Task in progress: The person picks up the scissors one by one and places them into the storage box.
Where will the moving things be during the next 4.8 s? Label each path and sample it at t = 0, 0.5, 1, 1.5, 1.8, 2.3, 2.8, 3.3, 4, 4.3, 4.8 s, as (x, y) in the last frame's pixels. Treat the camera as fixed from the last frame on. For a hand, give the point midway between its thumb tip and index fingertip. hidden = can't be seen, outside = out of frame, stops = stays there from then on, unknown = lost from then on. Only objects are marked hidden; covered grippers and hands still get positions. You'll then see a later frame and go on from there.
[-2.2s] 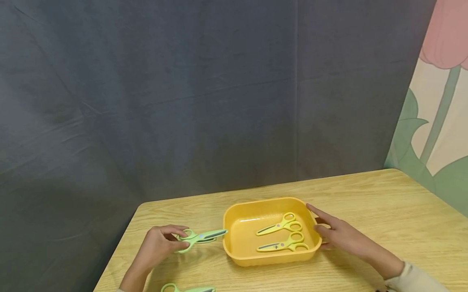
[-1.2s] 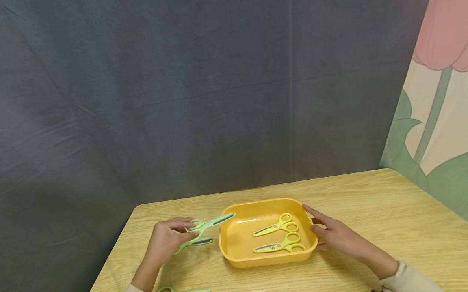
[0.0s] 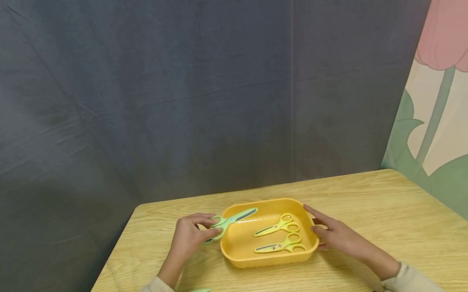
green safety scissors: (230, 221) (237, 224) (245, 232) (246, 240) (247, 241) (248, 243) (250, 245) (250, 246) (254, 248) stops
left hand: (225, 228) (232, 231) (239, 239) (241, 244) (242, 244) (244, 246) (245, 247) (245, 250) (244, 248) (236, 234) (191, 223)

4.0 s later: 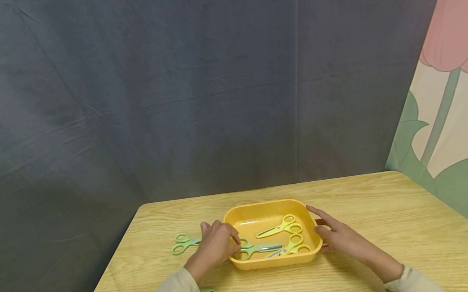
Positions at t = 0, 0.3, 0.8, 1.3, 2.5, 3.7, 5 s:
left hand: (246, 249) (239, 235) (194, 223) (183, 229) (186, 250) (184, 242) (188, 237)

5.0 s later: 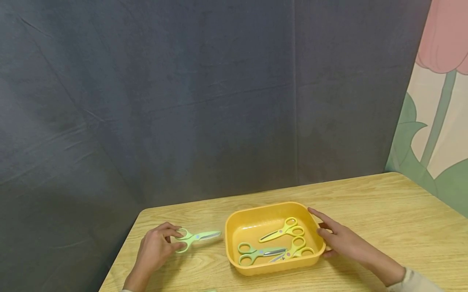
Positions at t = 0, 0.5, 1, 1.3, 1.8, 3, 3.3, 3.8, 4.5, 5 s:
green safety scissors: (195, 238) (198, 235) (196, 232) (197, 230) (205, 226) (230, 224) (233, 226) (236, 233) (240, 238) (248, 240)
left hand: (191, 242) (193, 239) (191, 235) (190, 234) (198, 231) (226, 230) (228, 231) (231, 236) (235, 238) (243, 235)

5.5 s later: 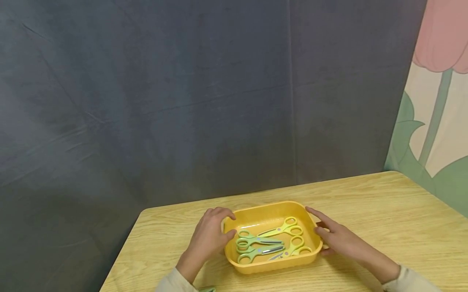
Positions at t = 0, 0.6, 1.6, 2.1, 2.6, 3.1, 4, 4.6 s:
green safety scissors: (208, 290) (208, 290) (208, 290) (184, 288) (193, 282) (192, 276) (192, 273) (190, 271)
left hand: (241, 227) (213, 234) outside outside (186, 282) (188, 276) (187, 274) (186, 271)

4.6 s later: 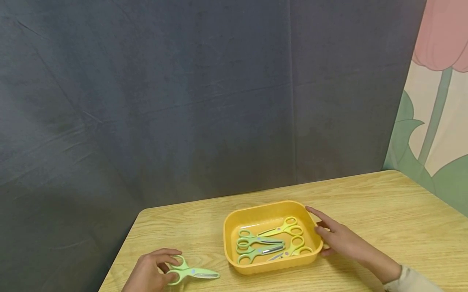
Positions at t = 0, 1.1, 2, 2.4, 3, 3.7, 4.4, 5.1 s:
green safety scissors: (190, 272) (188, 251) (209, 230) (219, 228) (227, 226) (234, 227) (241, 236) (244, 240)
left hand: (186, 272) (183, 255) (203, 237) (214, 233) (222, 231) (228, 230) (235, 236) (239, 239)

